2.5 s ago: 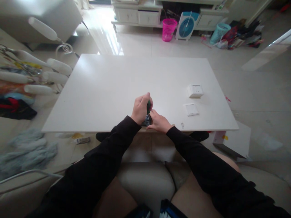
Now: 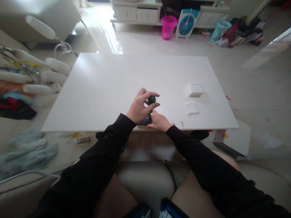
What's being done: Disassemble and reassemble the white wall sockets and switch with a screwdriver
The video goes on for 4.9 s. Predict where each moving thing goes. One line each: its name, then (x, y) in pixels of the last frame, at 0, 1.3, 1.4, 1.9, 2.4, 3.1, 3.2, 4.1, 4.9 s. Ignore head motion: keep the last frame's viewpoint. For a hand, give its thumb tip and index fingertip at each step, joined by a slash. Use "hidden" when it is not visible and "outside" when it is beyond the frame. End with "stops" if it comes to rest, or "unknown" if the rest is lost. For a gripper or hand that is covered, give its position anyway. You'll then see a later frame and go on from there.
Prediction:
green-handled screwdriver: (152, 102) (151, 105) (151, 104) (150, 106) (139, 96) (133, 101) (133, 101) (130, 93) (133, 95)
small metal screw: hidden hidden hidden hidden (137, 113) (137, 113) (136, 113) (143, 111) (147, 112)
left hand: (157, 104)/(159, 97) (157, 108)/(155, 101) (157, 109)/(155, 102) (154, 110)/(156, 103) (142, 93)/(140, 85) (138, 97)/(136, 92) (138, 97)/(136, 92) (130, 81)/(127, 74) (131, 82)/(127, 77)
right hand: (146, 127)/(148, 116) (146, 127)/(147, 115) (146, 127)/(147, 115) (146, 127)/(147, 114) (149, 127)/(148, 115) (153, 125)/(151, 112) (153, 125)/(151, 112) (147, 116)/(147, 108) (146, 113)/(146, 114)

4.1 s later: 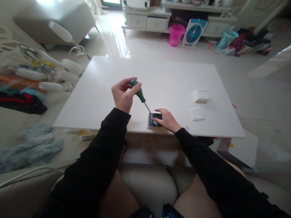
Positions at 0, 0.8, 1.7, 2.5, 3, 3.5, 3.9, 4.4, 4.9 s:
green-handled screwdriver: (141, 96) (144, 98) (146, 98) (150, 102) (149, 102) (149, 103) (148, 104) (150, 105) (151, 105)
left hand: (142, 85)/(140, 79) (144, 86)/(140, 81) (150, 90)/(147, 78) (157, 98)/(155, 88) (157, 98)/(155, 89) (156, 99)/(155, 91) (154, 101)/(154, 92) (157, 103)/(157, 93) (159, 105)/(159, 95)
right hand: (154, 119)/(154, 111) (153, 116)/(153, 116) (153, 119)/(153, 115) (154, 128)/(155, 116) stops

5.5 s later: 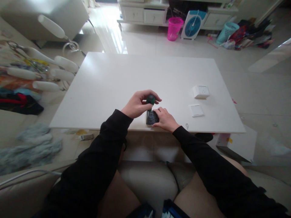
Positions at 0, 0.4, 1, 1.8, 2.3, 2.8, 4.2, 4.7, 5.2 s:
green-handled screwdriver: (151, 102) (151, 109) (149, 107) (151, 107) (148, 106) (152, 106) (150, 106) stops
left hand: (153, 107)/(158, 101) (159, 103)/(156, 102) (157, 97)/(157, 97) (162, 98)/(158, 99) (156, 90)/(153, 103) (159, 95)/(157, 102) (158, 93)/(157, 102) (159, 98)/(153, 103) (158, 96)/(154, 103)

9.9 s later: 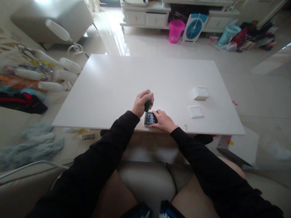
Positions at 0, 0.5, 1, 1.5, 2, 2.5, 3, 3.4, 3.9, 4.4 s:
green-handled screwdriver: (147, 107) (148, 108) (142, 100) (146, 108) (149, 107) (136, 101) (135, 107) (136, 106) (136, 107) (133, 108)
white square switch frame: (196, 111) (196, 111) (196, 111) (196, 111) (196, 111) (196, 111) (196, 111) (199, 110) (196, 109) (206, 113)
left hand: (154, 89)/(150, 100) (155, 91)/(151, 109) (151, 90)/(150, 103) (155, 104)/(149, 111) (159, 98)/(152, 108) (135, 106)/(135, 101) (136, 110)/(137, 107) (135, 108)/(135, 105) (135, 110)/(135, 105) (139, 114)/(144, 104)
right hand: (150, 126)/(151, 113) (150, 126)/(151, 114) (150, 127)/(151, 112) (150, 126)/(151, 114) (150, 127)/(151, 113) (149, 126)/(151, 110) (184, 113)/(186, 109) (189, 115)/(197, 108) (190, 113)/(198, 104) (201, 117)/(209, 108)

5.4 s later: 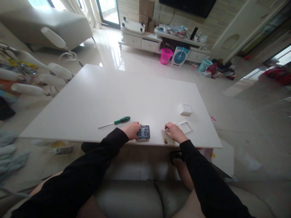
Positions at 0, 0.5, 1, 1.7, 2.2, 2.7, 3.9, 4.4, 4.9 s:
switch base with black mechanism: (143, 133) (145, 133) (145, 132) (144, 132) (146, 132) (146, 132) (146, 133) (148, 133) (151, 133)
white switch rocker: (166, 129) (156, 125) (151, 121) (150, 129) (149, 131) (148, 131) (148, 132) (151, 133) (151, 133)
white switch rocker: (178, 126) (178, 126) (178, 126) (178, 126) (178, 126) (178, 126) (178, 126) (168, 125) (161, 124)
left hand: (138, 140)/(139, 131) (150, 131)/(152, 125) (152, 120)/(148, 117) (146, 134)/(148, 122) (141, 140)/(144, 129) (141, 140)/(144, 129) (142, 141)/(144, 130) (142, 141)/(146, 130) (148, 139)/(150, 125)
right hand: (167, 132)/(165, 130) (157, 126)/(155, 127) (151, 128)/(150, 117) (149, 135)/(149, 126) (149, 138)/(148, 129) (148, 137)/(147, 128) (148, 136)/(148, 129) (162, 125)/(164, 121) (167, 129)/(166, 122)

